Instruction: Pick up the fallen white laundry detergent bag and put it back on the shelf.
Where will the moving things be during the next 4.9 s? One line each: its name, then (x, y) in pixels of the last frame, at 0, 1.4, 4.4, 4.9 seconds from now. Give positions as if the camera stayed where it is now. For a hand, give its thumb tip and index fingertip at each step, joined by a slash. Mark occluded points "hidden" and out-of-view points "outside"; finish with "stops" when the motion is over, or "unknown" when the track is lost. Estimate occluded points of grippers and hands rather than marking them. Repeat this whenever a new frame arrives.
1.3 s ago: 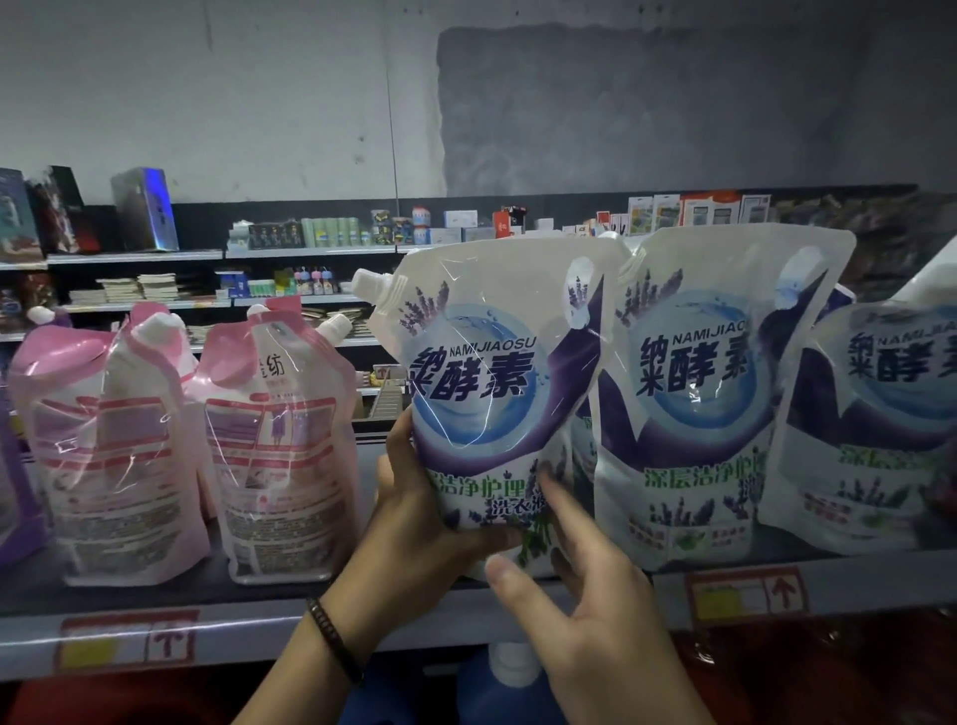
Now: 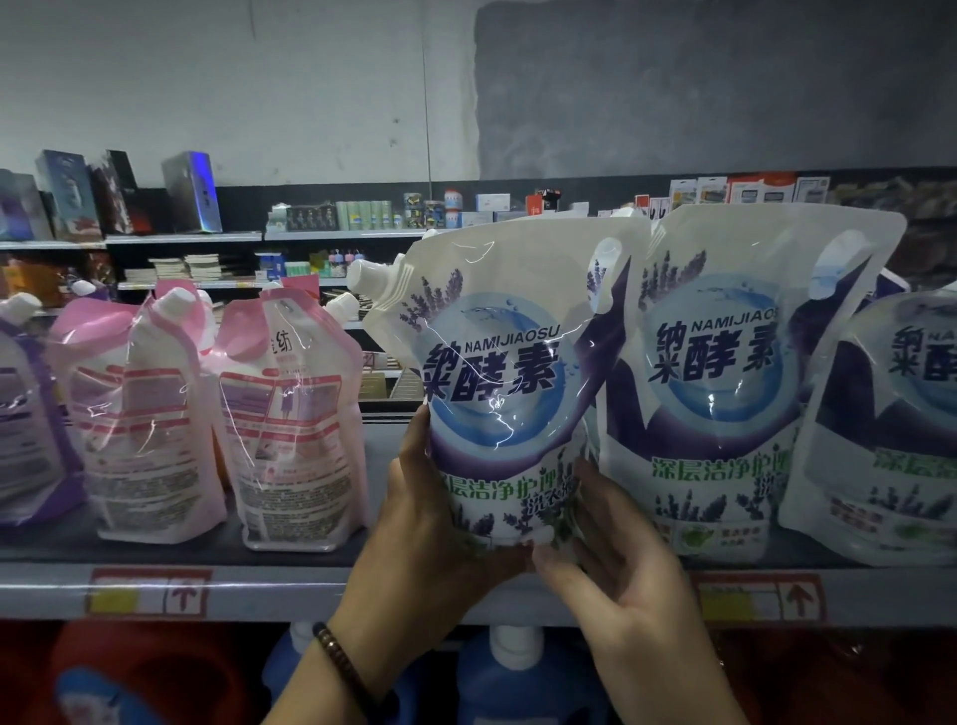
pink Comfort softener pouch: (290, 423) (290, 423) (177, 406) (215, 417)
left hand: (550, 556)/(429, 399) (230, 536)/(231, 517) unknown
right hand: (536, 560)/(564, 459) (366, 549)/(362, 519) (54, 580)/(97, 448) (81, 587)/(163, 421)

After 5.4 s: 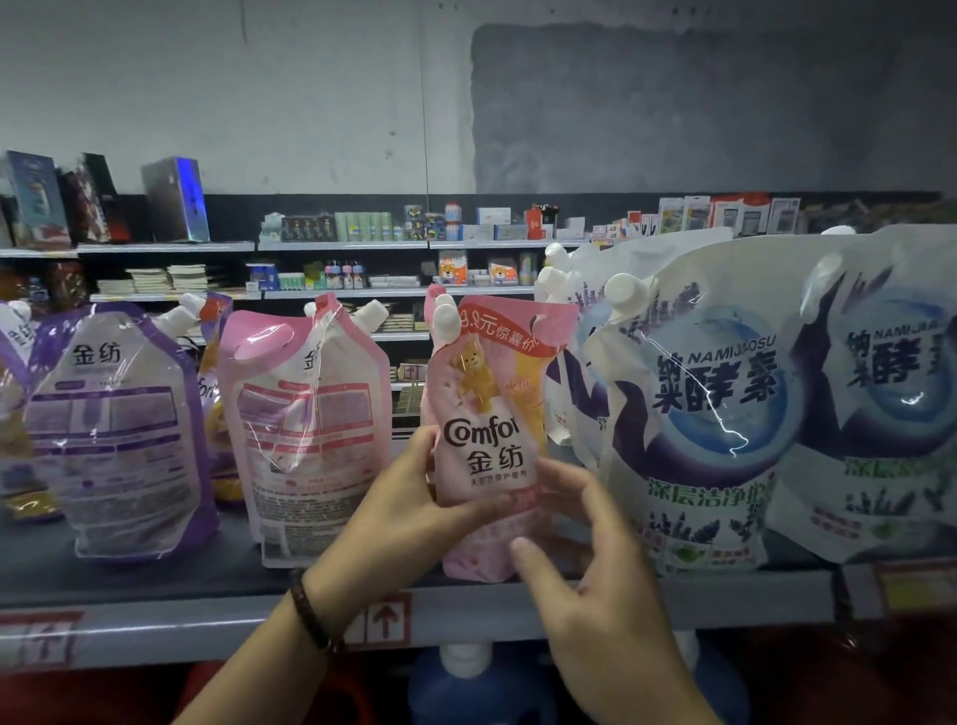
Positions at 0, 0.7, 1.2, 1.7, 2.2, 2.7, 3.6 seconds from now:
left hand: (520, 506)/(487, 437) (475, 516)/(479, 454) (489, 536)/(477, 458) (478, 545)/(472, 470) (421, 501)/(415, 488) (351, 308)/(344, 334) (461, 258)/(419, 300)
right hand: (513, 545)/(529, 466) (523, 483)/(543, 417) (531, 498)/(562, 432) (528, 517)/(561, 446) (552, 425)/(549, 418) (457, 247)/(476, 277) (451, 265)/(430, 265)

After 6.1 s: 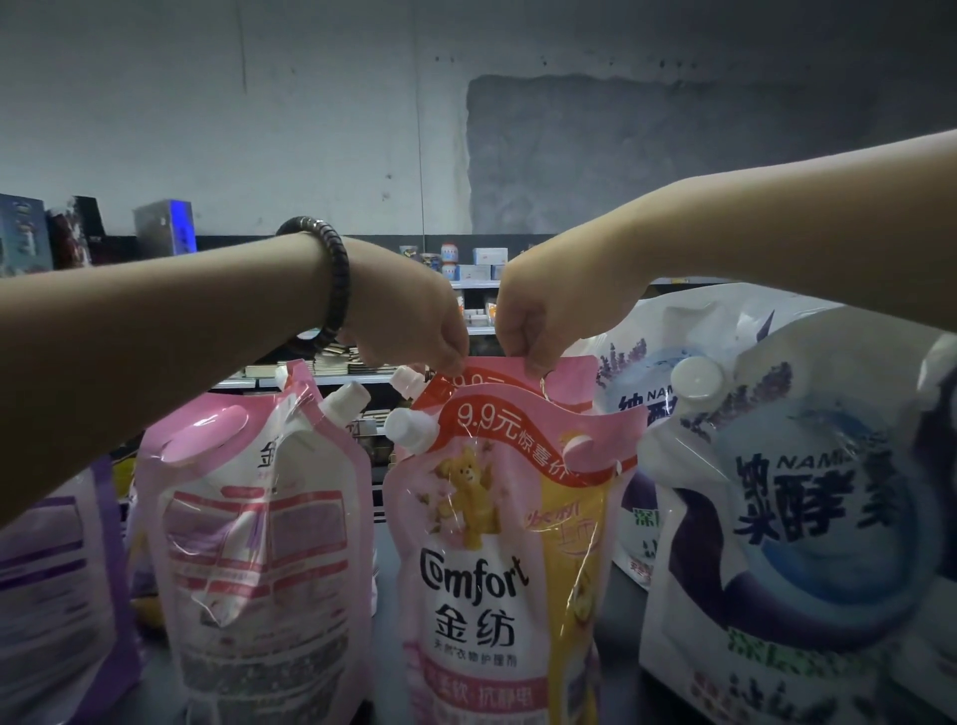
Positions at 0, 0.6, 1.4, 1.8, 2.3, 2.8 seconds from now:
pink Comfort softener pouch: (505, 392) (504, 390) (446, 493) stops
left hand: (454, 369)/(442, 384) (457, 356)/(434, 362) (330, 319)/(297, 348) (143, 414)/(154, 361) outside/(106, 500) (190, 650)/(191, 553)
right hand: (526, 373)/(530, 371) (513, 351)/(536, 365) (319, 270)/(364, 313) (112, 293)/(166, 332) outside/(161, 519) outside/(250, 577)

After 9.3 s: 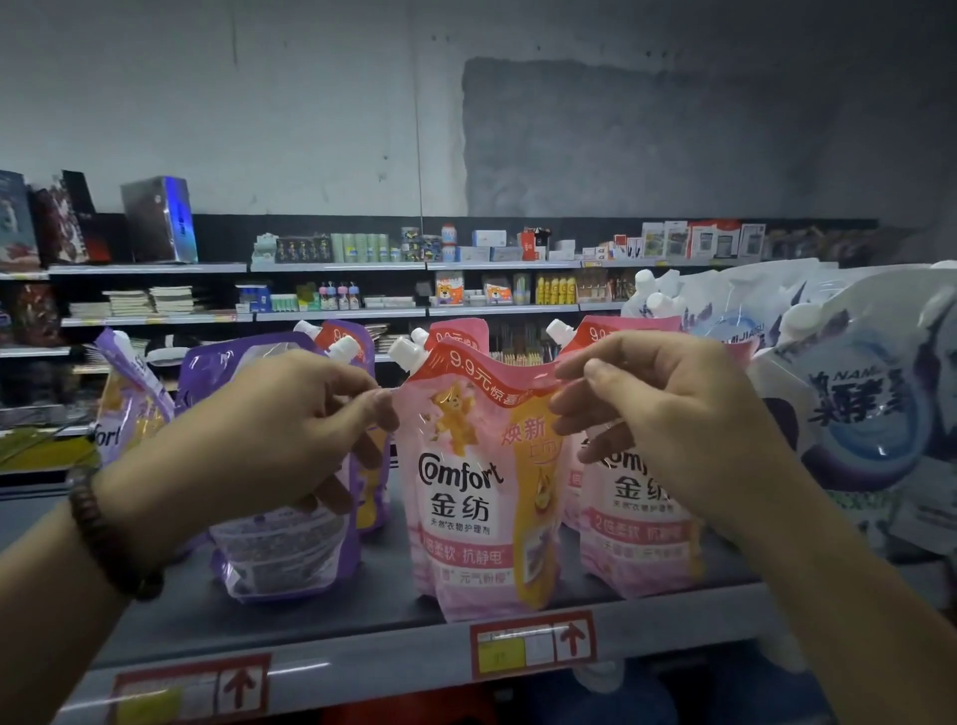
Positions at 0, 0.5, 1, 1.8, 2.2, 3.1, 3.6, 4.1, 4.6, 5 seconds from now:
pink Comfort softener pouch: (459, 332) (459, 332) (459, 332) (464, 348) (467, 351) (489, 351) (496, 348) (499, 349) (503, 345) (356, 450)
left hand: (391, 392)/(399, 426) (416, 302)/(403, 325) (435, 300)/(435, 289) (454, 343)/(436, 345) (443, 338)/(434, 341) (451, 341)/(452, 349) (457, 338)/(454, 350) (456, 344)/(458, 356) (459, 335)/(452, 346) (456, 311)/(450, 321)
right hand: (600, 370)/(571, 386) (541, 291)/(534, 317) (503, 286)/(517, 311) (469, 336)/(492, 353) (477, 334)/(497, 342) (507, 328)/(517, 327) (516, 330)/(518, 329) (515, 333)/(526, 334) (504, 295)/(527, 307) (474, 269)/(494, 284)

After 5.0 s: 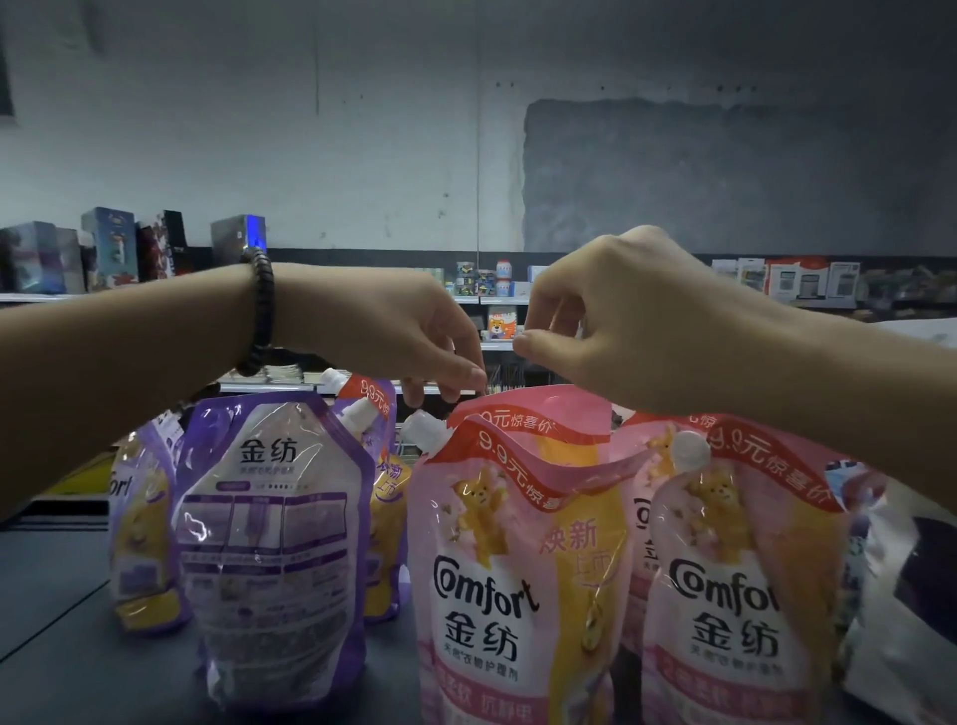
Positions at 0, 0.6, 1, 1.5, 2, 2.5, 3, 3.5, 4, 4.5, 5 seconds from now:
purple Comfort softener pouch: (274, 550) (274, 550) (274, 550) (274, 550) (274, 550) (266, 538) (250, 544) (219, 548) (194, 552) (251, 562) (250, 567)
left hand: (491, 376)/(484, 386) (322, 345)/(325, 353) (211, 430)/(193, 429) (180, 526)/(152, 494) (192, 614)/(185, 533) (231, 652)/(236, 576) (219, 652)/(214, 585) (194, 650)/(201, 584) (172, 704)/(153, 619) (152, 720)/(185, 609) (205, 561)/(235, 521)
right hand: (513, 330)/(538, 348) (277, 358)/(323, 379) (92, 502)/(152, 519) (129, 599)/(223, 513) (161, 668)/(285, 543) (118, 704)/(269, 562) (166, 706)/(261, 572) outside/(254, 558) outside/(186, 561) (172, 681)/(248, 589) (204, 589)/(239, 562)

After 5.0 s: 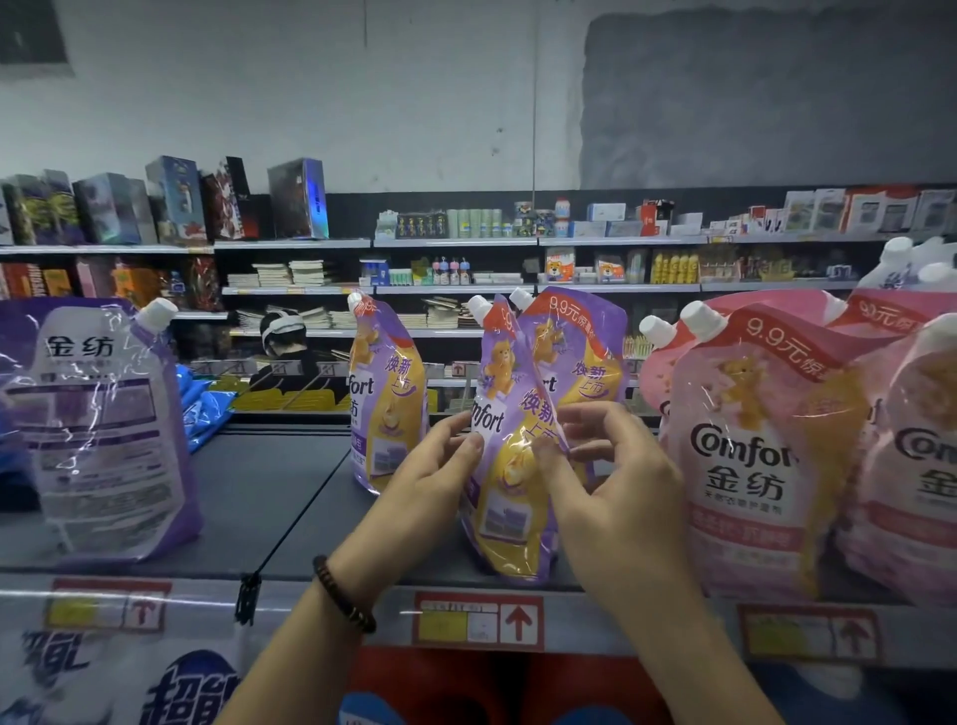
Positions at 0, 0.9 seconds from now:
purple Comfort softener pouch: (513, 441) (543, 442)
left hand: (478, 435)/(478, 411) (463, 460)/(485, 444)
right hand: (535, 441)/(554, 423) (609, 416)/(611, 423)

